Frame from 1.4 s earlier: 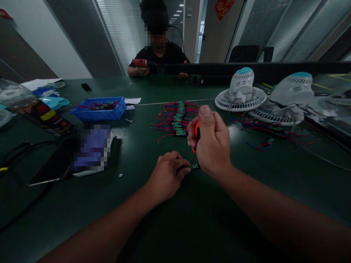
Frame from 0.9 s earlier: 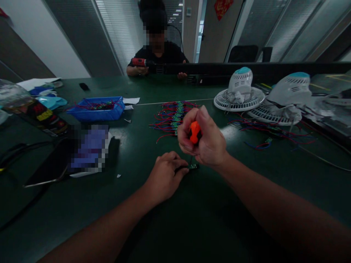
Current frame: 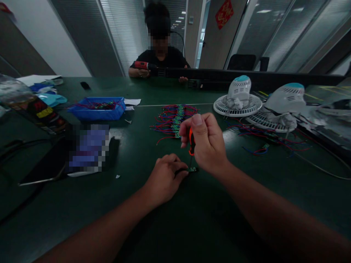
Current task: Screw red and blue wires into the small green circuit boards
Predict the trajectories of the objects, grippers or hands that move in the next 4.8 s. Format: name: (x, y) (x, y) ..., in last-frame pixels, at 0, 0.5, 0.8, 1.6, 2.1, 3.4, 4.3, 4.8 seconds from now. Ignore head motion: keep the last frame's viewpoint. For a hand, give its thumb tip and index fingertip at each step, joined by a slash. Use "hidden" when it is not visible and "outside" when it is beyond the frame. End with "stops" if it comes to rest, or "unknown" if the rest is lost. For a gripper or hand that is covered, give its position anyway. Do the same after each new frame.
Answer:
right hand: (195, 115)/(193, 126) (197, 109)/(192, 131) (194, 108)/(194, 132) (200, 112)/(189, 131) (196, 113)/(195, 130) (189, 117)/(194, 128) (188, 116)/(189, 139) (187, 121)/(197, 130)

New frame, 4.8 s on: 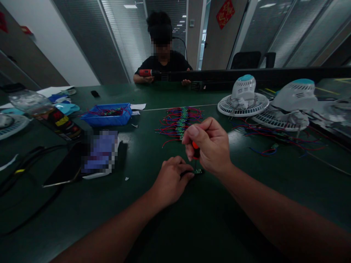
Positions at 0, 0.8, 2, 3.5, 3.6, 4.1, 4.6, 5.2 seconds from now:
right hand: (190, 126)/(200, 133) (187, 119)/(193, 133) (193, 124)/(203, 128) (193, 122)/(203, 132) (195, 121)/(201, 133) (196, 119)/(187, 136) (189, 126)/(204, 130) (201, 119)/(191, 135)

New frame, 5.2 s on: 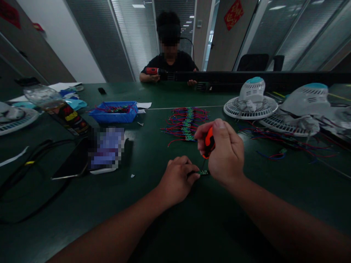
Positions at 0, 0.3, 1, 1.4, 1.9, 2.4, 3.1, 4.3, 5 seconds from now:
orange and black screwdriver: (209, 142) (213, 141) (207, 146) (212, 142) (209, 149) (212, 143) (211, 144) (216, 158) (212, 173)
right hand: (215, 119)/(203, 135) (218, 119)/(216, 125) (216, 118)/(211, 131) (223, 114)/(206, 127) (209, 122)/(218, 131) (221, 118)/(207, 134) (206, 123)/(211, 130) (210, 167)/(210, 162) (210, 181)/(208, 180)

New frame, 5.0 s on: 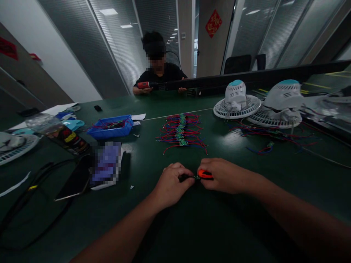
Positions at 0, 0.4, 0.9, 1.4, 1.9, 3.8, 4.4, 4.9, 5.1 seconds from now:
orange and black screwdriver: (205, 175) (206, 176) (212, 169) (208, 173) (202, 173) (264, 147) (229, 145) (204, 155) (204, 155)
small green circuit board with red and blue wires: (269, 146) (269, 146) (269, 146) (269, 146) (269, 146) (270, 159) (203, 182) stops
left hand: (193, 179)/(195, 178) (193, 180)/(196, 179) (193, 178)/(194, 175) (193, 180)/(196, 177) (190, 179)/(192, 171) (191, 180)/(194, 181) (199, 190)/(198, 181) (198, 189)/(197, 185) (198, 189)/(197, 185)
right hand: (204, 182)/(203, 182) (206, 184)/(205, 183) (211, 181)/(201, 173) (203, 180)/(196, 175) (199, 175)/(196, 175) (235, 143)/(230, 135) (213, 128)/(212, 141) (203, 140)/(199, 154) (204, 140)/(200, 155)

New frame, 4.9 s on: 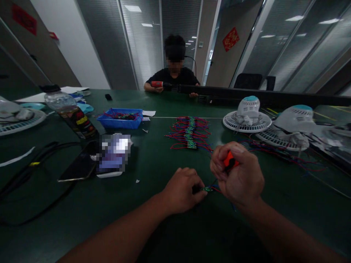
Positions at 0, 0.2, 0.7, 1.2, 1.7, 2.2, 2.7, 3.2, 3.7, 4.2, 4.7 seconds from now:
orange and black screwdriver: (229, 162) (229, 162) (225, 164) (215, 167) (216, 162) (224, 167) (224, 166) (224, 168) (222, 168) (226, 168) (222, 169)
right hand: (229, 147)/(224, 160) (229, 148)/(225, 161) (226, 148)/(221, 161) (205, 155)/(221, 170) (204, 166)/(214, 165) (212, 163)/(229, 175) (219, 162)/(221, 165) (210, 163)/(219, 170) (213, 166)/(211, 164) (210, 169)/(214, 168) (213, 165)/(209, 160)

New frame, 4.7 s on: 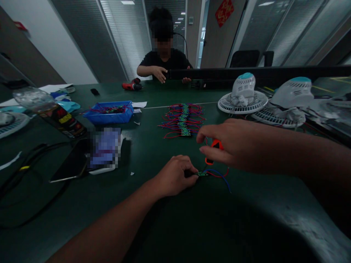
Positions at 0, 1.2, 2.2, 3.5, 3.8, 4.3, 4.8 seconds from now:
right hand: (203, 149)/(200, 145) (206, 154)/(199, 144) (206, 152)/(200, 142) (208, 150)/(202, 137) (208, 154)/(201, 137) (203, 143)/(199, 135) (206, 149)/(200, 133)

